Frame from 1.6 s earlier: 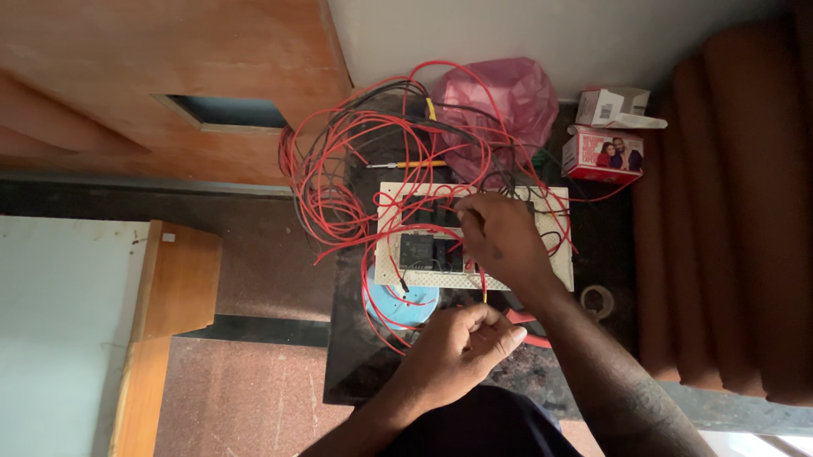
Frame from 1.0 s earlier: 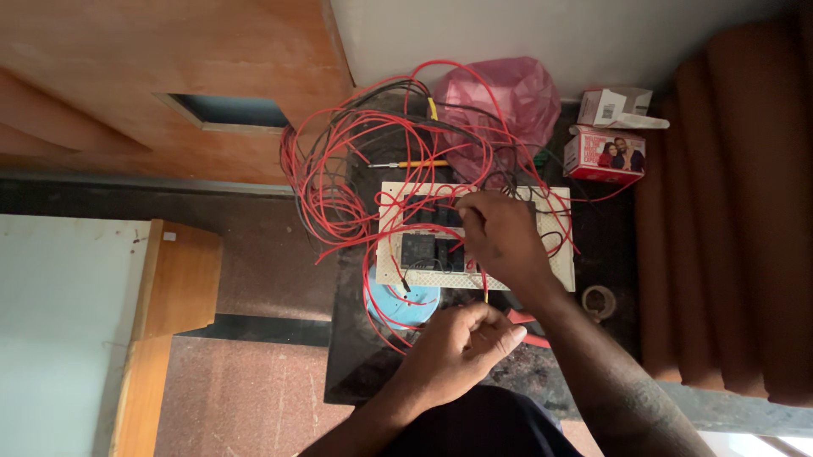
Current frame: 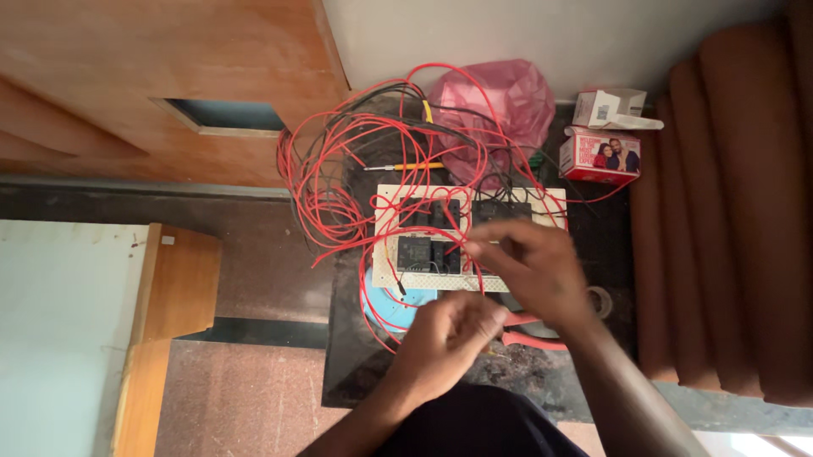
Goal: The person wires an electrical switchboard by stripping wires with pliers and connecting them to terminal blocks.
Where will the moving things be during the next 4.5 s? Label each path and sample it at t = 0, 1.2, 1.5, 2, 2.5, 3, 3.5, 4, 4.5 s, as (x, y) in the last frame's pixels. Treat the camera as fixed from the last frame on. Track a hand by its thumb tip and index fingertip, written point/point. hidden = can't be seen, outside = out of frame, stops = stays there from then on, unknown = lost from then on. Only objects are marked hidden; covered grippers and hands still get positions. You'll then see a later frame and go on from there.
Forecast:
short red wire piece: (594, 199) (594, 199) (594, 199) (594, 199) (594, 199) (594, 199) (617, 179) (612, 265) (576, 278)
left hand: (501, 314)/(500, 316) (414, 294)/(423, 273) (361, 307)/(373, 301) (390, 313)/(397, 298) (382, 278)/(382, 268) (400, 268)/(400, 255) (422, 276)/(425, 265) (466, 292)/(473, 260) (505, 341)/(522, 292)
right hand: (476, 252)/(478, 241) (529, 296)/(522, 286) (552, 269)/(547, 263) (559, 220)/(559, 218) (577, 195)/(582, 191) (550, 218)/(557, 211) (525, 158)/(530, 156) (489, 245)/(485, 209) (505, 334)/(502, 327)

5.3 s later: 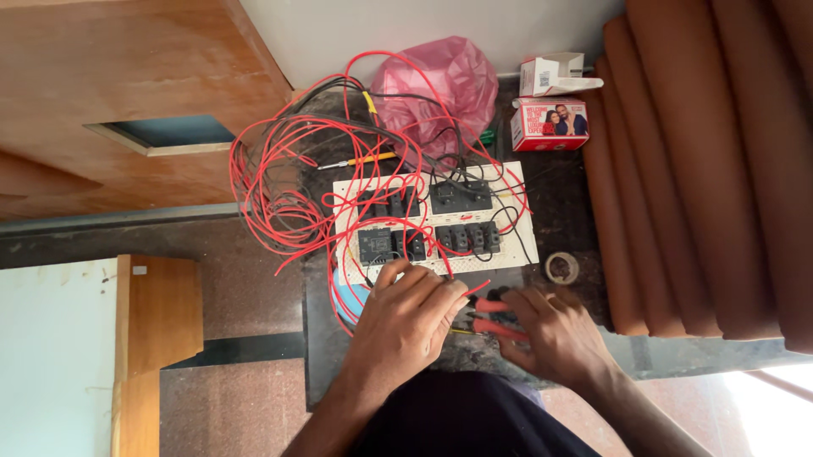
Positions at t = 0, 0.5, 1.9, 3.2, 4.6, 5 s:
red-handled pliers: (488, 316) (514, 294) (490, 294) (487, 305) (478, 313) (478, 313)
short red wire piece: (475, 289) (470, 262) (452, 276) (441, 258) (474, 213) (473, 216)
left hand: (466, 302)/(462, 288) (458, 282)/(456, 271) (492, 311)/(435, 300) (433, 266)/(435, 252) (425, 290)/(437, 272) (422, 284)/(438, 283)
right hand: (505, 337)/(507, 297) (512, 336)/(510, 339) (487, 326)/(497, 316) (490, 336)/(505, 290) (481, 232)/(478, 226) (476, 237)/(477, 233)

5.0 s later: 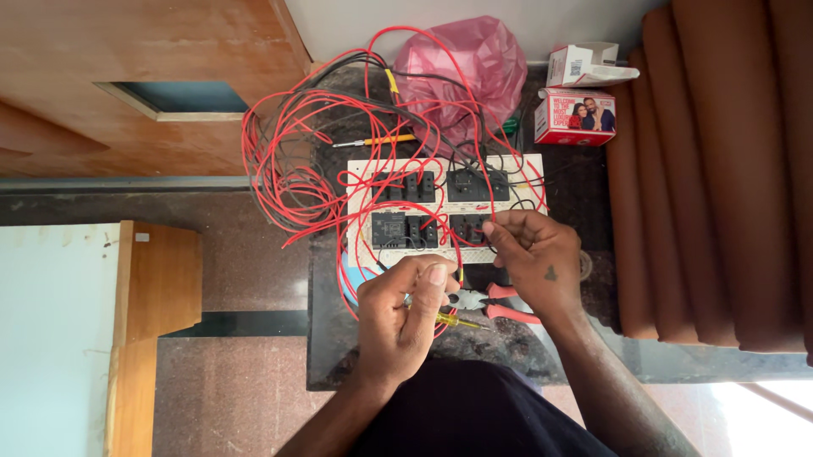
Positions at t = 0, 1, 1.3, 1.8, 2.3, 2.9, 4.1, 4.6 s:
short red wire piece: (492, 203) (490, 201) (488, 204) (489, 204) (491, 200) (487, 203) (484, 191) (486, 187)
left hand: (437, 269)/(451, 270) (436, 268)/(450, 271) (439, 267)/(451, 272) (442, 268)/(452, 271) (448, 269)/(453, 274) (458, 266)/(461, 276) (491, 206)/(480, 191) (491, 207)/(484, 190)

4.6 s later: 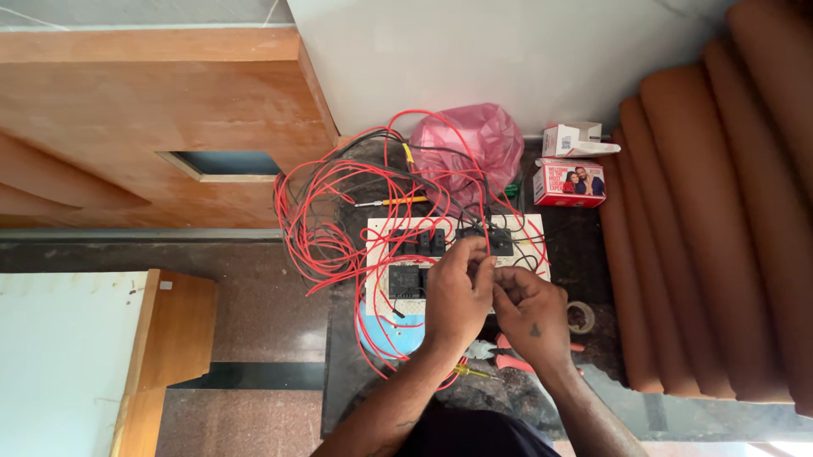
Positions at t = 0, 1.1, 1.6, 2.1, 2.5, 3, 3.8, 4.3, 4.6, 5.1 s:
left hand: (491, 259)/(485, 244) (488, 261)/(483, 248) (489, 262)/(483, 248) (493, 259)/(486, 247) (492, 260)/(486, 248) (482, 257)/(479, 247) (466, 248)/(467, 242) (472, 252)/(473, 247) (490, 253)/(485, 256) (490, 259)/(485, 257)

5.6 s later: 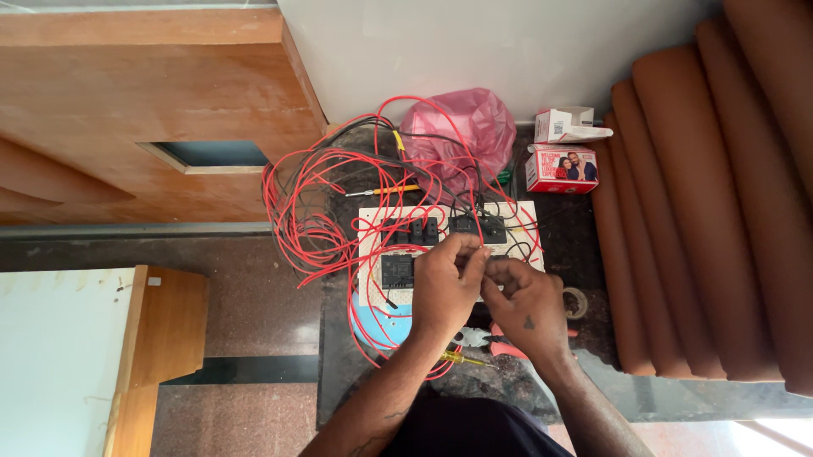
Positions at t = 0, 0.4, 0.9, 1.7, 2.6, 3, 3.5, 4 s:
left hand: (486, 248)/(481, 246) (485, 250)/(480, 246) (483, 247)/(479, 244) (442, 235)/(437, 225) (446, 238)/(444, 234) (448, 240)/(447, 235) (448, 241)/(447, 237) (483, 256)/(474, 250)

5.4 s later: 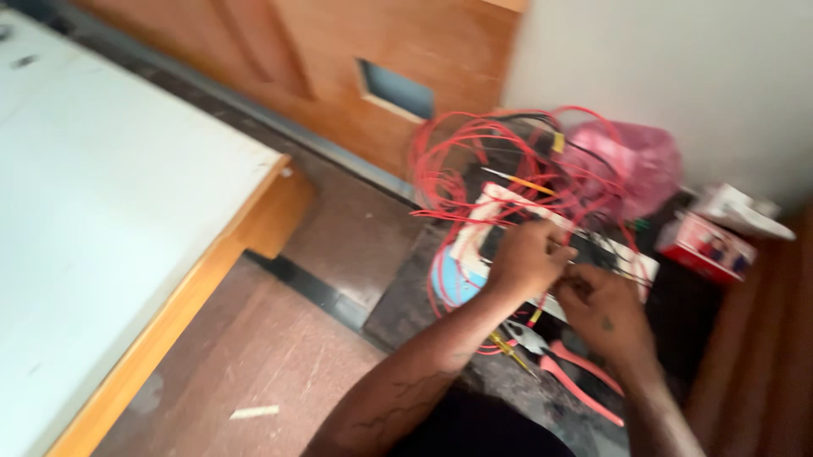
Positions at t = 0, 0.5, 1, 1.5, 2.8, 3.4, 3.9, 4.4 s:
short red wire piece: (567, 241) (576, 251) (572, 286) (580, 279) (558, 299) (557, 300) (557, 286) (551, 285)
red wire with yellow-taped end: (537, 312) (537, 312) (537, 312) (537, 312) (550, 314) (550, 316) (559, 305) (551, 307)
left hand: (575, 252)/(560, 246) (582, 254)/(572, 246) (580, 252)/(567, 253) (592, 264)/(575, 280) (555, 318)/(553, 324) (560, 323)/(555, 327) (560, 307)/(557, 312) (556, 303)/(554, 306)
right hand: (561, 290)/(560, 285) (578, 303)/(573, 289) (589, 305)/(591, 294) (585, 283)/(590, 280) (572, 332)/(577, 319) (568, 341)/(578, 332) (577, 328)/(594, 310) (566, 325)/(561, 321)

